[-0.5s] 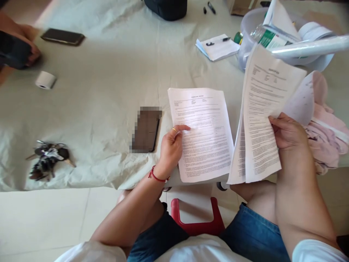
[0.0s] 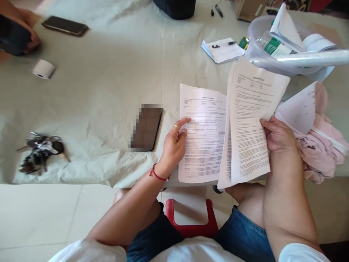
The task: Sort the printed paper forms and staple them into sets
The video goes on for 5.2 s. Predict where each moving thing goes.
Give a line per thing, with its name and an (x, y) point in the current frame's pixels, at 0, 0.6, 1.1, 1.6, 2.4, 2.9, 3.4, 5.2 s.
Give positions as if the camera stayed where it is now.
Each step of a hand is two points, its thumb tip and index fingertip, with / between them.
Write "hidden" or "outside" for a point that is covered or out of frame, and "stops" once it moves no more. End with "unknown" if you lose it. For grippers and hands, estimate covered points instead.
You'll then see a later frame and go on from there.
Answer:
stack of printed paper forms: (243, 127) (239, 120) (229, 125) (223, 129) (229, 127) (235, 122) (237, 123) (220, 129)
left hand: (186, 130)/(191, 122) (185, 128)/(190, 122) (189, 131)/(194, 131) (193, 126)/(193, 130) (190, 126)/(184, 130) (189, 127)/(181, 120) unknown
right hand: (256, 121)/(258, 114) (258, 115)/(260, 111) (248, 117)/(249, 112) (241, 119)/(242, 115) (252, 115)/(259, 113) (263, 112)/(270, 112) (264, 114)/(269, 112) (250, 111)/(254, 116)

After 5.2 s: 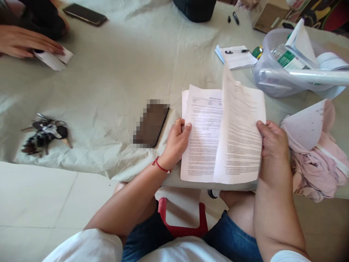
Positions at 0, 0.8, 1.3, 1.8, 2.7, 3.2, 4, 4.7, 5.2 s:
stack of printed paper forms: (225, 135) (214, 138) (215, 120) (257, 104) (230, 142) (242, 125) (240, 136) (217, 150) (223, 166)
right hand: (257, 120)/(260, 126) (233, 126)/(237, 126) (235, 138)/(235, 127) (264, 145)/(265, 128) (236, 165)/(240, 140) (232, 164)/(235, 136) (248, 169)/(239, 146) (247, 163)/(234, 157) (254, 157)/(243, 151)

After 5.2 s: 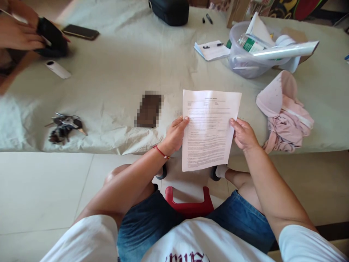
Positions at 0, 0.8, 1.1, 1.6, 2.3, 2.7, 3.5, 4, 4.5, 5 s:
stack of printed paper forms: (208, 131) (214, 135) (214, 136) (213, 137) (212, 140) (214, 141) (216, 129) (215, 133) (212, 138) (210, 140)
left hand: (191, 114)/(193, 118) (186, 107)/(181, 120) (184, 111)/(188, 108) (182, 113)/(188, 115) (181, 115)/(183, 117) (183, 114)/(184, 116) (195, 108)/(196, 117) (201, 115)/(206, 118) (205, 126)/(206, 127) (208, 126)/(208, 130)
right hand: (229, 118)/(225, 120) (230, 121)/(225, 122) (229, 121)/(224, 122) (222, 120)/(224, 124) (220, 115)/(223, 119) (225, 114)/(226, 116) (235, 108)/(236, 109) (233, 109)/(232, 111) (218, 113)/(215, 106) (210, 114)/(204, 112)

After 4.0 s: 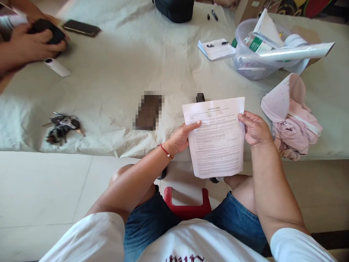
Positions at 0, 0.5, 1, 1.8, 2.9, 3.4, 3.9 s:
stack of printed paper forms: (216, 138) (213, 143) (211, 146) (212, 148) (212, 134) (218, 136) (219, 142)
left hand: (202, 120)/(207, 122) (205, 131)/(207, 131) (209, 131)/(209, 135) (209, 125)/(202, 141) unknown
right hand: (236, 115)/(235, 116) (220, 117)/(217, 109) (212, 119)/(205, 115) (208, 121)/(200, 113) (232, 117)/(231, 122) (235, 116)/(235, 121) (230, 120)/(228, 124)

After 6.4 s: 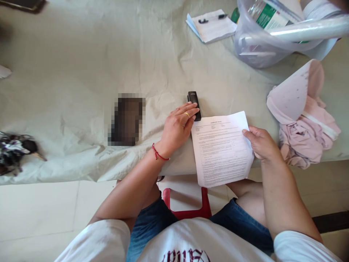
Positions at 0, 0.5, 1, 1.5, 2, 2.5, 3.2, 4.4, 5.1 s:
stack of printed paper forms: (222, 149) (220, 149) (221, 149) (222, 148) (218, 142) (213, 117) (201, 110) (208, 80) (204, 118)
left hand: (193, 115)/(201, 111) (194, 117)/(200, 114) (197, 121)/(201, 116) (197, 121)/(201, 117) (187, 104)/(189, 112) (188, 110)/(197, 115) (185, 113)/(191, 117) (191, 127)/(191, 116) (170, 104)/(188, 111)
right hand: (239, 129)/(237, 133) (238, 130)/(234, 133) (238, 130)/(236, 132) (237, 129)/(237, 133) (244, 128)/(237, 127) (244, 104)/(239, 103) (220, 117)/(218, 113) (233, 109)/(226, 105) (229, 119)/(223, 120)

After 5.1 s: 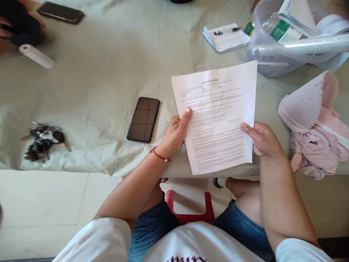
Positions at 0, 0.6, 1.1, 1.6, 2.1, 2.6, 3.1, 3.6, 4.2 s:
stack of printed paper forms: (218, 121) (220, 133) (219, 134) (214, 143) (216, 145) (216, 146) (217, 147) (219, 150) (220, 152)
left hand: (189, 106)/(203, 113) (188, 103)/(187, 117) (188, 102)/(184, 119) (187, 102)/(190, 112) (190, 103)/(191, 107) (188, 99)/(195, 109) (190, 105)/(191, 111) (192, 110)/(193, 117) (194, 112)/(195, 118)

